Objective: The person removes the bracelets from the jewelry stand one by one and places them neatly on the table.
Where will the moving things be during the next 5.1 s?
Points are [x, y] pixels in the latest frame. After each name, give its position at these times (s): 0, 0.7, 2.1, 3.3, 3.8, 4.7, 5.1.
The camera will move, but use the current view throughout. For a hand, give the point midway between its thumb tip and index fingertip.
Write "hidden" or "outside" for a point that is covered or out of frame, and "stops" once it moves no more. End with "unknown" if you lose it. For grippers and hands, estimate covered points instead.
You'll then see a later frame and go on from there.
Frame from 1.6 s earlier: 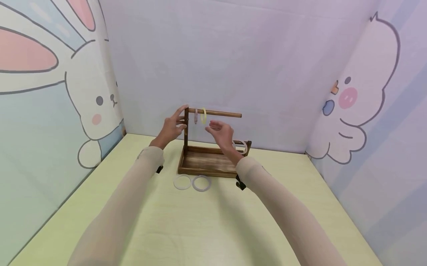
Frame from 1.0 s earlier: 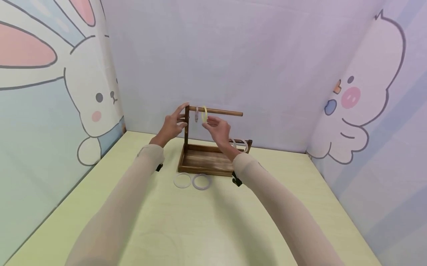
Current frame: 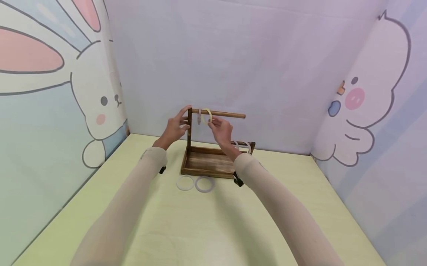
yellow bracelet: [208, 116] [210, 118] [229, 120] [244, 122] [247, 127] [245, 132] [241, 136]
right hand: [208, 119] [215, 119] [233, 123] [249, 124] [252, 129] [252, 133] [248, 138]

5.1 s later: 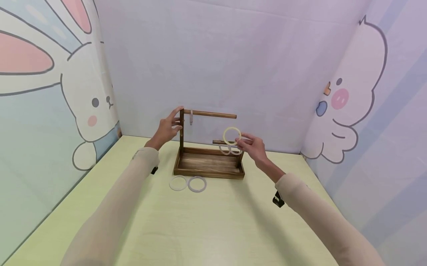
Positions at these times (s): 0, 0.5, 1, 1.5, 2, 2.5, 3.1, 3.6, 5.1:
yellow bracelet: [232, 136] [225, 147] [222, 157] [219, 169] [218, 177] [217, 181] [215, 182] stops
right hand: [239, 138] [233, 149] [230, 159] [227, 170] [225, 179] [225, 183] stops

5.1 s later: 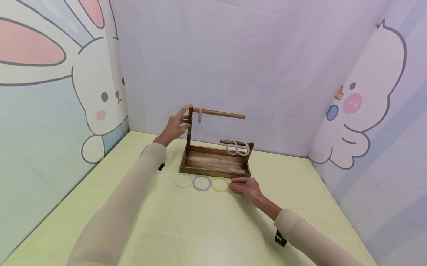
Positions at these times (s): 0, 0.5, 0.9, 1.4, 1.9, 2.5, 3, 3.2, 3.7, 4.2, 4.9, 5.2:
right hand: [231, 185] [228, 174] [221, 165] [216, 155] [213, 146] [211, 139] [207, 131] [204, 128] [201, 122] [198, 119] stops

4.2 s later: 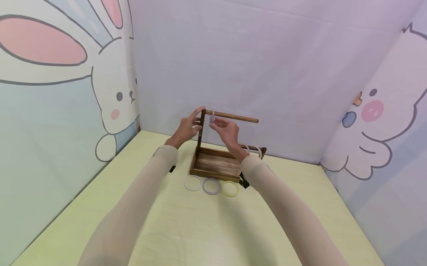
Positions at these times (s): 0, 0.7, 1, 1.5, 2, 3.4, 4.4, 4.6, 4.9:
grayish mauve bracelet: [213, 118] [212, 118] [211, 119] [218, 120] [225, 121] [246, 125] [255, 127] [256, 128] [259, 129]
right hand: [212, 121] [211, 120] [214, 120] [221, 121] [229, 122] [251, 127] [260, 130] [261, 130] [263, 132]

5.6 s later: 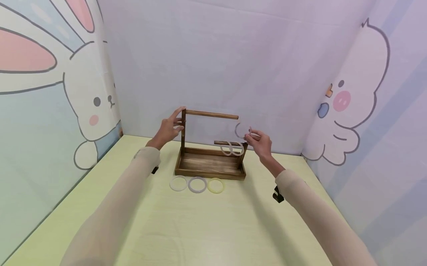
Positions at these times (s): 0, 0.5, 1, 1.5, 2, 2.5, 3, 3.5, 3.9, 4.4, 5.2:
grayish mauve bracelet: [243, 130] [243, 135] [242, 142] [240, 150] [238, 160] [236, 171] [234, 182] [234, 184] stops
right hand: [248, 134] [249, 138] [249, 144] [247, 152] [246, 162] [244, 173] [242, 183] [242, 186] stops

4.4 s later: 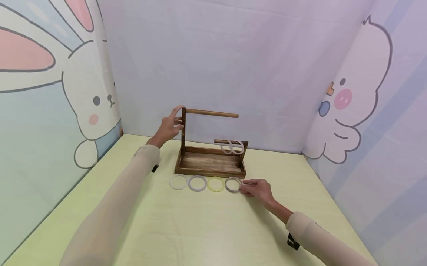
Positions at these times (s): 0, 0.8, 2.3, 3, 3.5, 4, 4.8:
right hand: [242, 187] [243, 187] [240, 166] [236, 157] [233, 153] [231, 151] [228, 151]

